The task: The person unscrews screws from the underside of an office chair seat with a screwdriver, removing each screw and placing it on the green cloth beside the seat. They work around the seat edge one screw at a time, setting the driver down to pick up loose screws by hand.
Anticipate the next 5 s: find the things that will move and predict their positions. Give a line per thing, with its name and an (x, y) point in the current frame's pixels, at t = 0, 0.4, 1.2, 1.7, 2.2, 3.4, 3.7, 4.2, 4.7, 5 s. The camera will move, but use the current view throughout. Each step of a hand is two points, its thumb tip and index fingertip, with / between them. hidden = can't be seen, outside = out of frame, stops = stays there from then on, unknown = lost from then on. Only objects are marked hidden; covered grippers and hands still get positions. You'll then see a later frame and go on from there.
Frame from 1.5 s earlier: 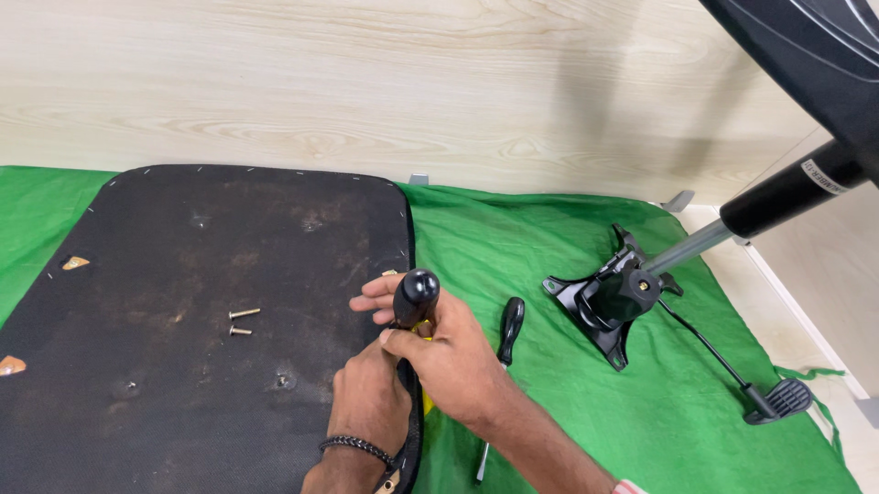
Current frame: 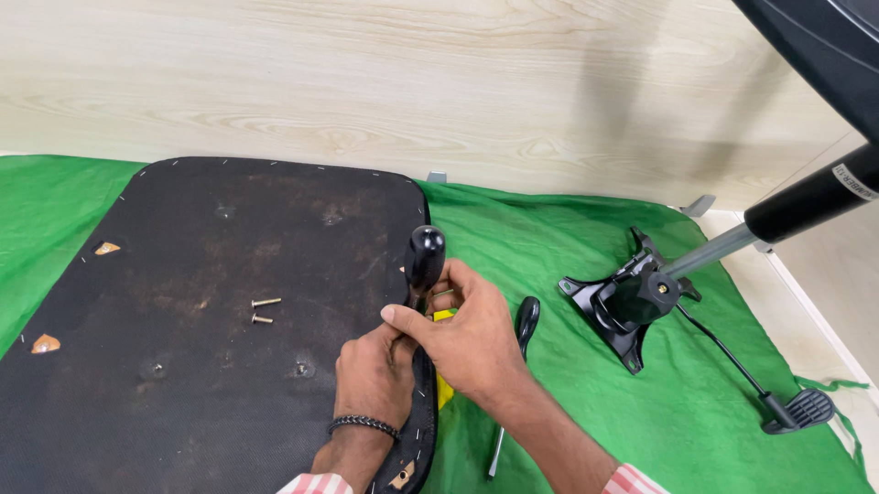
black-handled screwdriver: (423, 269) (408, 260) (422, 273) (412, 272) (433, 276) (417, 264) (414, 268) (407, 263) (390, 262) (387, 261)
left hand: (411, 332)/(408, 338) (400, 344)/(405, 330) (413, 335)/(403, 348) (402, 341)/(410, 318) (404, 344)/(415, 332) (409, 333)/(407, 330) (414, 332)/(408, 335) (406, 336)/(406, 326) (396, 337)/(398, 327) (398, 340)/(399, 330)
right hand: (394, 314)/(415, 293) (404, 304)/(397, 287) (395, 317)/(403, 291) (407, 320)/(406, 283) (402, 317)/(396, 278) (407, 312)/(393, 275) (404, 319)/(404, 296) (395, 306)/(381, 279) stops

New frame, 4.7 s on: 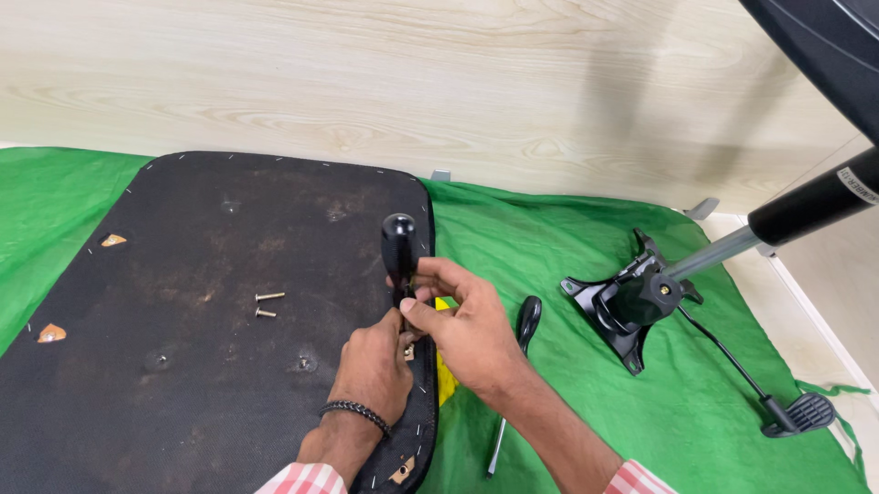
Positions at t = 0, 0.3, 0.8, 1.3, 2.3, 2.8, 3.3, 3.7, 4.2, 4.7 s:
black-handled screwdriver: (400, 261) (397, 260) (397, 274) (415, 281) (425, 269) (439, 274) (431, 275) (428, 275) (416, 288) (410, 285)
left hand: (404, 336)/(406, 326) (406, 338)/(406, 329) (404, 343)/(409, 338) (410, 339)/(408, 350) (418, 334)/(415, 333) (420, 326)/(419, 329) (419, 325)/(415, 325) (409, 329)/(413, 327) (400, 335)/(400, 343) (406, 335)/(402, 343)
right hand: (404, 302)/(396, 275) (403, 304)/(392, 276) (395, 319)/(381, 291) (392, 323)/(415, 306) (409, 309)/(402, 287) (396, 306)/(410, 283) (406, 315)/(409, 283) (399, 315)/(402, 288) (388, 327)/(413, 312) (387, 326)/(402, 308)

